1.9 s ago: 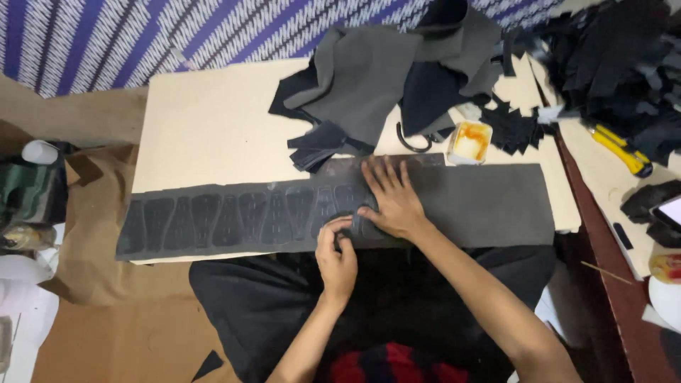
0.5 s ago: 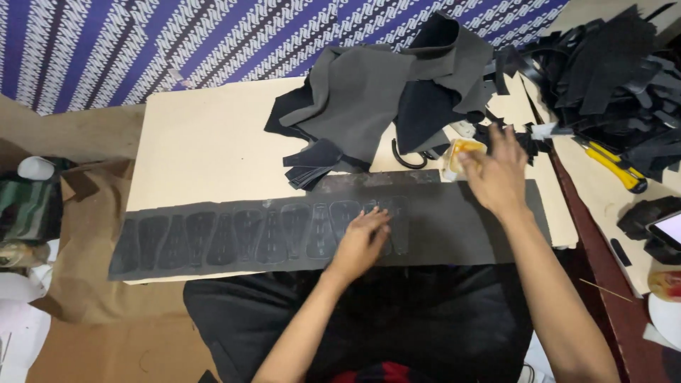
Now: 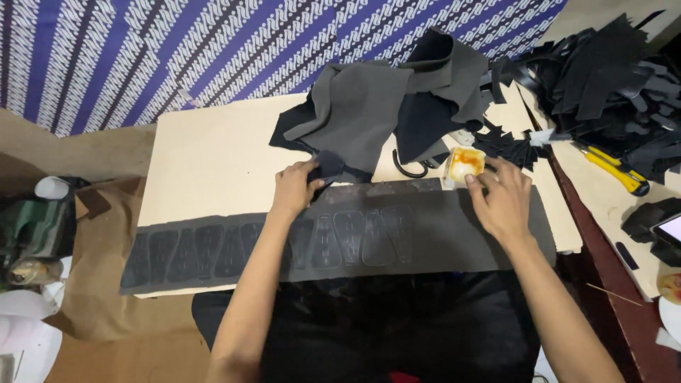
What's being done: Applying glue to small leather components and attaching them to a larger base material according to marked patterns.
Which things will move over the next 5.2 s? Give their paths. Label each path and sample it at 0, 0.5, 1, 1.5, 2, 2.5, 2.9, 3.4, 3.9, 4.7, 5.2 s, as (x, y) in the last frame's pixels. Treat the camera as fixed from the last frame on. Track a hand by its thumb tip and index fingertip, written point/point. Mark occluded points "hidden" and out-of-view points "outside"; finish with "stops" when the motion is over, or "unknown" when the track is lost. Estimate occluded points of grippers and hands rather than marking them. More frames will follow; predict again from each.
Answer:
small tapered leather piece: (326, 165) (323, 166) (382, 259) (394, 308) (405, 326) (389, 341) (380, 345) (379, 353) (394, 320) (400, 329) (394, 311)
left hand: (321, 182)/(318, 165) (317, 172)/(318, 171) (390, 263)/(385, 222) (383, 277)/(380, 273) (397, 291)/(400, 292) (402, 309)/(407, 309) (397, 314)/(395, 323) (401, 320)/(401, 322) (396, 286)/(405, 276) (394, 297)/(402, 291) (382, 282)/(390, 277)
right hand: (468, 179)/(477, 183) (473, 189)/(480, 175) (395, 259)/(434, 191) (414, 297)/(462, 248) (416, 307)/(449, 250) (425, 310)/(408, 296) (428, 302)/(400, 299) (433, 306)/(412, 316) (416, 308)/(422, 268) (413, 301)/(402, 272) (411, 320)/(403, 306)

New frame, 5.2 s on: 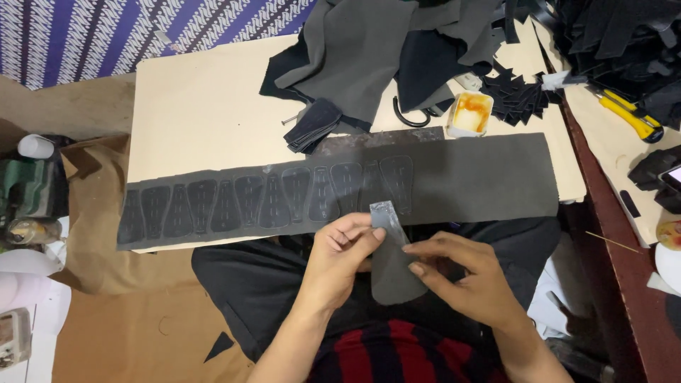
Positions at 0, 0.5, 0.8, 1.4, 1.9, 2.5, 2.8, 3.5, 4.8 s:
small tapered leather piece: (394, 257) (384, 252) (384, 248) (377, 235) (368, 227) (362, 222) (362, 221) (405, 232) (370, 237)
left hand: (382, 230)/(390, 224) (384, 238)/(397, 235) (381, 231)/(399, 234) (389, 243)/(389, 221) (383, 230)/(386, 224) (381, 224)/(384, 225) (377, 221)/(381, 219) (368, 237)/(327, 193) (380, 226)/(387, 220)
right hand: (412, 267)/(404, 253) (412, 269)/(397, 244) (421, 275)/(400, 246) (430, 270)/(412, 244) (416, 259)/(409, 227) (405, 270)/(400, 236) (400, 276)/(395, 240) (415, 243)/(473, 173) (463, 124)/(475, 135)

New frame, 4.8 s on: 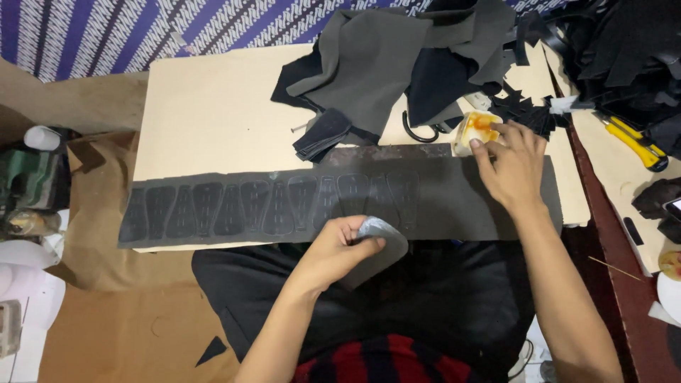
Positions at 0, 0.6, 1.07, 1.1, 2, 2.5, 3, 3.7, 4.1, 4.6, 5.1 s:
small tapered leather piece: (377, 251) (382, 278) (390, 269) (390, 268) (392, 241) (378, 227) (386, 234) (377, 224) (373, 219) (376, 220) (414, 264)
left hand: (387, 241)/(395, 235) (403, 273)/(411, 265) (395, 250)/(396, 234) (394, 249)/(396, 233) (398, 245)/(401, 222) (382, 228)/(383, 215) (393, 241)/(395, 223) (385, 231)/(379, 208) (381, 228)/(376, 208) (384, 228)/(378, 206) (412, 257)/(415, 257)
right hand: (473, 144)/(484, 155) (436, 250)/(405, 260) (448, 266)/(412, 245) (446, 266)/(411, 244) (416, 253)/(406, 226) (410, 276)/(402, 254) (416, 268)/(402, 238) (429, 266)/(411, 237) (432, 287)/(414, 257) (424, 302)/(411, 260) (465, 264)/(508, 239)

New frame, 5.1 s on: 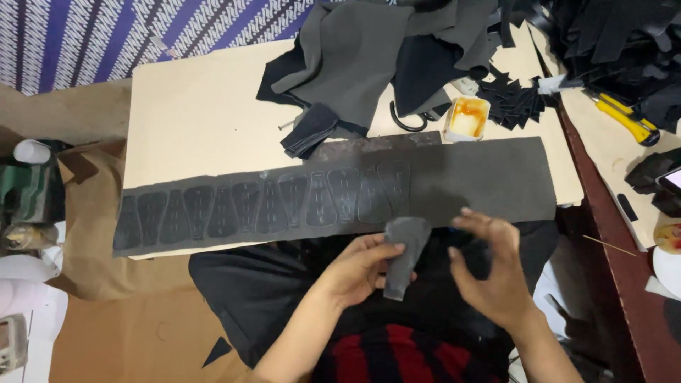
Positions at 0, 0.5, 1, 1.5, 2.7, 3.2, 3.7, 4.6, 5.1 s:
small tapered leather piece: (405, 253) (414, 264) (443, 183) (426, 191) (425, 192) hidden hidden (416, 196) (416, 196)
left hand: (403, 247)/(407, 246) (416, 249)/(427, 255) (386, 217)/(390, 211) (399, 214)/(406, 201) (406, 226)/(418, 206) (404, 231)/(415, 210) (375, 217)/(388, 211) (376, 221)/(378, 210) (359, 188)/(345, 166)
right hand: (455, 250)/(492, 222) (436, 263)/(428, 245) (454, 193)/(500, 137) (433, 194)/(455, 150) (442, 204)/(458, 158) (388, 181)/(399, 139) (384, 185)/(398, 136) (384, 206)/(396, 159) (510, 186)/(569, 165)

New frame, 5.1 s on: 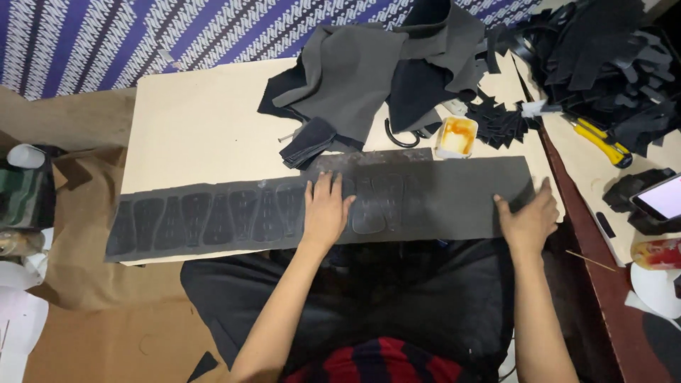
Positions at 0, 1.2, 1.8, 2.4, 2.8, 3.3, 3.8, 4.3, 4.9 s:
long gray base strip: (327, 209) (281, 211) stops
small glue container: (455, 138) (455, 138) (455, 138) (457, 131) (514, 147) (504, 165) stops
small tapered leather piece: (309, 140) (309, 140) (309, 140) (309, 140) (309, 140) (309, 140) (311, 138) (311, 132) (359, 213)
left hand: (354, 197)/(340, 176) (280, 189)/(272, 177) (380, 230)/(366, 196) (399, 214)/(391, 186) (398, 215)/(390, 186) (354, 181)/(355, 176) (298, 144)/(283, 137) (296, 140)/(300, 131) (356, 202)/(359, 202)
right hand: (497, 199)/(550, 179) (446, 207)/(481, 175) (471, 200)/(507, 173) (434, 147)/(486, 106) (500, 169)/(565, 129) (487, 179)/(508, 171) (519, 172)/(521, 163) (512, 185)/(520, 173) (512, 187)/(518, 187)

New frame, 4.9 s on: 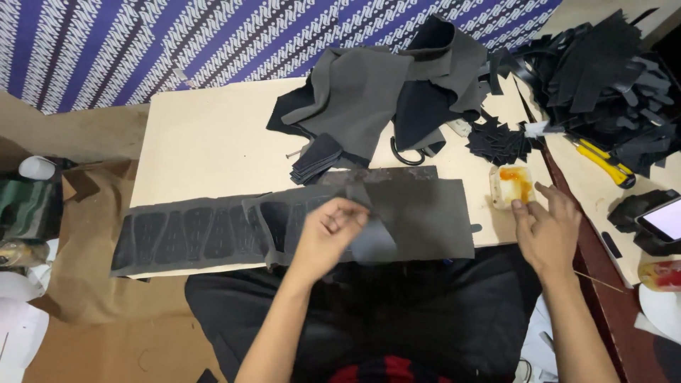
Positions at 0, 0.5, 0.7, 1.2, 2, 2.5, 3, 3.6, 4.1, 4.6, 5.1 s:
small tapered leather piece: (368, 229) (392, 301) (386, 317) (379, 324) (400, 288) (396, 278) (390, 281) (384, 263) (375, 252) (371, 246) (366, 242)
left hand: (366, 217)/(368, 217) (402, 270)/(415, 267) (408, 281)/(416, 282) (403, 286)/(411, 285) (395, 256)/(406, 253) (399, 270)/(410, 265) (389, 266)/(401, 268) (394, 265)/(398, 242) (384, 251)/(391, 243) (382, 246)/(391, 236) (377, 244)/(383, 235)
right hand: (518, 205)/(524, 205) (448, 279)/(435, 263) (430, 281)/(411, 269) (434, 284)/(414, 283) (427, 274)/(407, 258) (413, 283)/(416, 247) (425, 287)/(403, 275) (433, 286)/(414, 269) (429, 283)/(412, 264) (417, 275)/(409, 245) (405, 293)/(393, 270)

